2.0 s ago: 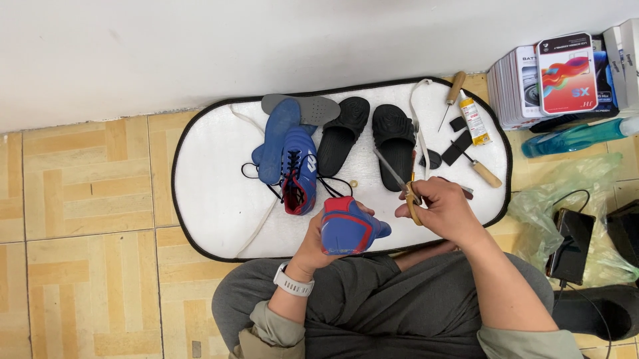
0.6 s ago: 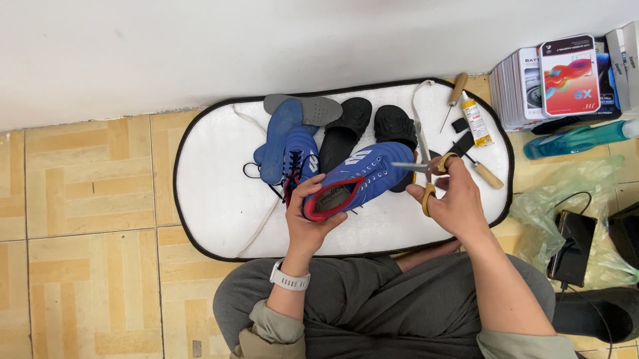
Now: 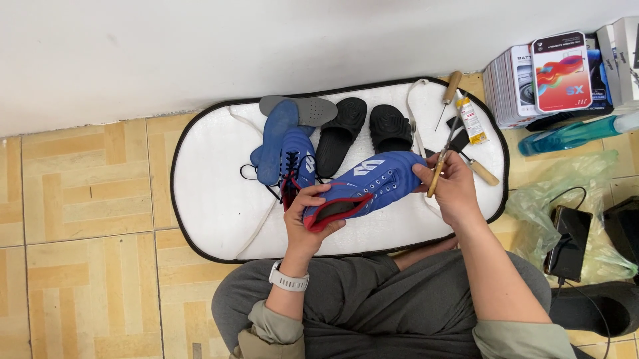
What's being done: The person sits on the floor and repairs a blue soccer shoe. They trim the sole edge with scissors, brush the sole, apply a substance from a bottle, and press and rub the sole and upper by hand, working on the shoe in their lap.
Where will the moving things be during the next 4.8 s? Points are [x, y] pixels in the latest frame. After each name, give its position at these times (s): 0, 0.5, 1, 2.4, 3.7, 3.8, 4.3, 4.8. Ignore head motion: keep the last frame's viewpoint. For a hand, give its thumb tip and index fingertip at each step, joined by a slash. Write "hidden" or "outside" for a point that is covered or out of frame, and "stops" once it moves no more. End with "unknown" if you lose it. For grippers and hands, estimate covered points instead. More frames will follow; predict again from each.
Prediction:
blue soccer shoe without laces: [365, 188] [364, 189] [361, 180] [330, 181] [344, 187] [352, 192] [350, 211] [358, 220]
scissors with gold handles: [442, 157] [413, 182] [424, 173] [437, 167] stops
white and orange toothbrush: [412, 162] [412, 162] [412, 162] [412, 162] [355, 191] [346, 196] [362, 194] [401, 155]
left hand: [347, 221]/[324, 204] [343, 219]/[320, 198] [358, 213]/[329, 193] [318, 191]/[302, 177] [350, 199]/[320, 180] [360, 208]/[329, 180] [344, 210]/[344, 195] [352, 224]/[357, 205]
right hand: [415, 166]/[428, 163] [409, 199]/[433, 183] [386, 190]/[411, 177] [437, 187]/[447, 187] [362, 217]/[363, 179] [365, 203]/[360, 194] [367, 199]/[363, 210] [394, 182]/[397, 184]

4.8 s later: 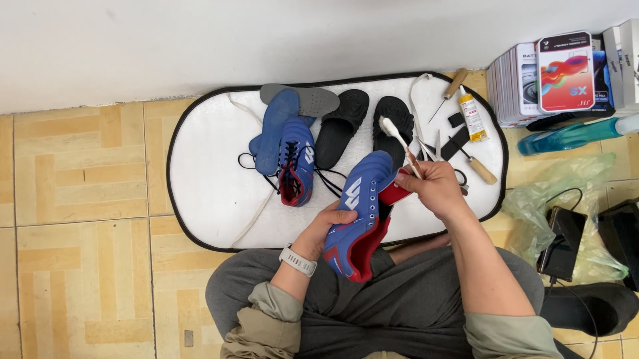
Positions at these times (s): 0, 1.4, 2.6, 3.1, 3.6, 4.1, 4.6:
blue soccer shoe without laces: [359, 214] [357, 222] [353, 205] [348, 201] [351, 197] [352, 202] [344, 197]
white and orange toothbrush: [406, 150] [354, 187] [376, 191] [409, 157] [377, 201] [389, 165] [398, 183]
left hand: [353, 218]/[358, 199] [373, 229]/[358, 195] [362, 211]/[344, 180] [356, 212]/[338, 180] [357, 212]/[341, 177] [356, 205]/[341, 179] [341, 185]/[321, 186]
right hand: [398, 177]/[400, 179] [372, 191]/[373, 189] [399, 199]/[401, 197] [435, 171]/[433, 171] [408, 203]/[404, 210] [413, 174]/[414, 174] [420, 189]/[421, 185]

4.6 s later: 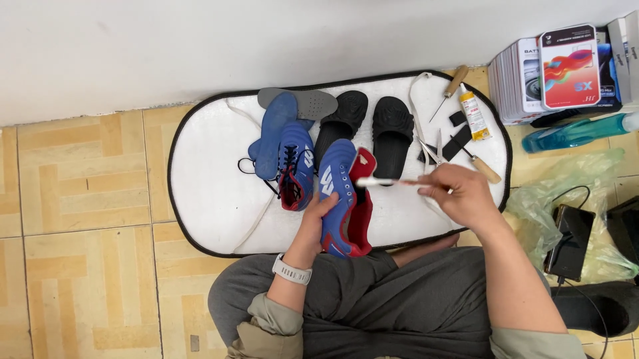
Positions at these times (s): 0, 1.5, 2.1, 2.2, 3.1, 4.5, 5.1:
blue soccer shoe without laces: [342, 198] [336, 199] [331, 197] [331, 197] [327, 195] [308, 193] [307, 193]
white and orange toothbrush: [397, 182] [382, 190] [383, 184] [389, 182] [381, 197] stops
left hand: [338, 187]/[320, 187] [341, 209]/[338, 192] [324, 201]/[330, 188] [322, 200]/[329, 188] [313, 198]/[329, 190] [304, 199]/[307, 189] [300, 198]/[305, 189]
right hand: [420, 188]/[421, 185] [417, 186]/[409, 191] [429, 183]/[417, 188] [433, 182]/[423, 187] [411, 204]/[408, 207] [439, 181]/[460, 170] [445, 187]/[459, 180]

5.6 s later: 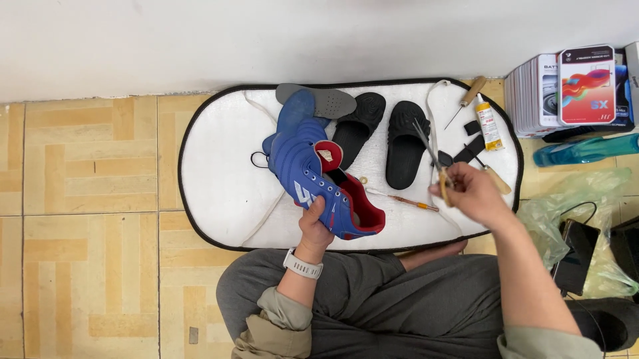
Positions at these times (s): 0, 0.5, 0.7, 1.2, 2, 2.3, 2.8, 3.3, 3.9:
blue soccer shoe without laces: [323, 189] [329, 195] [330, 195] [328, 196] [331, 195] [332, 195] [340, 207] [347, 204] [350, 205]
scissors with gold handles: [437, 165] [405, 216] [406, 219] [397, 220] [416, 213] [430, 197] [432, 202] [434, 195] [447, 191]
left hand: [319, 193]/[323, 187] [323, 201]/[328, 189] [324, 204]/[329, 191] [322, 205]/[328, 189] [323, 204]/[330, 193] [321, 205]/[331, 191] [306, 199]/[368, 188] [320, 190]/[365, 188] [325, 187]/[349, 207]
right hand: [432, 190]/[439, 184] [396, 242]/[410, 236] [393, 246]/[410, 237] [384, 245]/[402, 236] [400, 237]/[413, 228] [409, 223]/[429, 211] [412, 224]/[431, 214] [424, 208]/[439, 193] [431, 190]/[443, 194]

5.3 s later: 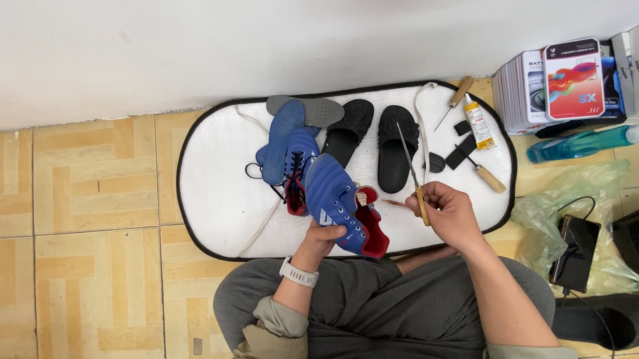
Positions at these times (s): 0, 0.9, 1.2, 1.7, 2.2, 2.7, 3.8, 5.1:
blue soccer shoe without laces: [341, 206] [361, 222] [355, 222] [361, 234] [350, 223] [324, 201] [331, 205] [337, 204]
scissors with gold handles: [415, 182] [391, 250] [367, 256] [374, 270] [408, 204] [394, 228] [389, 228] [398, 221]
left hand: [345, 227]/[344, 195] [338, 214]/[358, 213] [324, 201]/[354, 212] [330, 204]/[360, 219] [328, 204]/[357, 207] [307, 225]/[335, 183] [317, 230]/[342, 188] [322, 228]/[346, 188]
right hand: [407, 199]/[412, 201] [383, 236]/[393, 231] [384, 243]/[380, 237] [397, 258]/[383, 250] [397, 225]/[410, 209] [401, 251]/[412, 235] [397, 244]/[415, 243] [400, 241]/[422, 238]

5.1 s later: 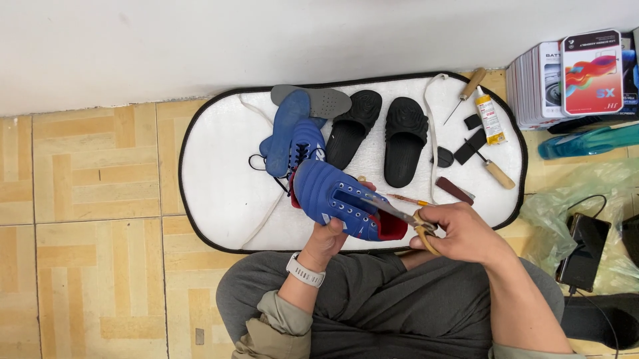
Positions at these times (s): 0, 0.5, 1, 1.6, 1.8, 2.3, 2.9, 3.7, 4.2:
scissors with gold handles: [408, 219] [404, 198] [394, 190] [394, 190] [392, 191] [394, 191] [399, 190] [397, 191] [427, 176]
left hand: [330, 226]/[355, 185] [312, 208]/[338, 173] [320, 211]/[333, 176] [323, 207]/[337, 176] [322, 206]/[338, 177] [325, 207]/[339, 177] [326, 207]/[341, 180] [331, 211]/[350, 184] [300, 211]/[358, 183]
right hand: [410, 240]/[433, 238] [416, 204]/[430, 198] [416, 184]/[424, 191] [418, 185]/[425, 194] [416, 189]/[422, 196] [416, 187]/[422, 195] [413, 189]/[427, 194] [418, 188]/[424, 193] [415, 191]/[423, 202]

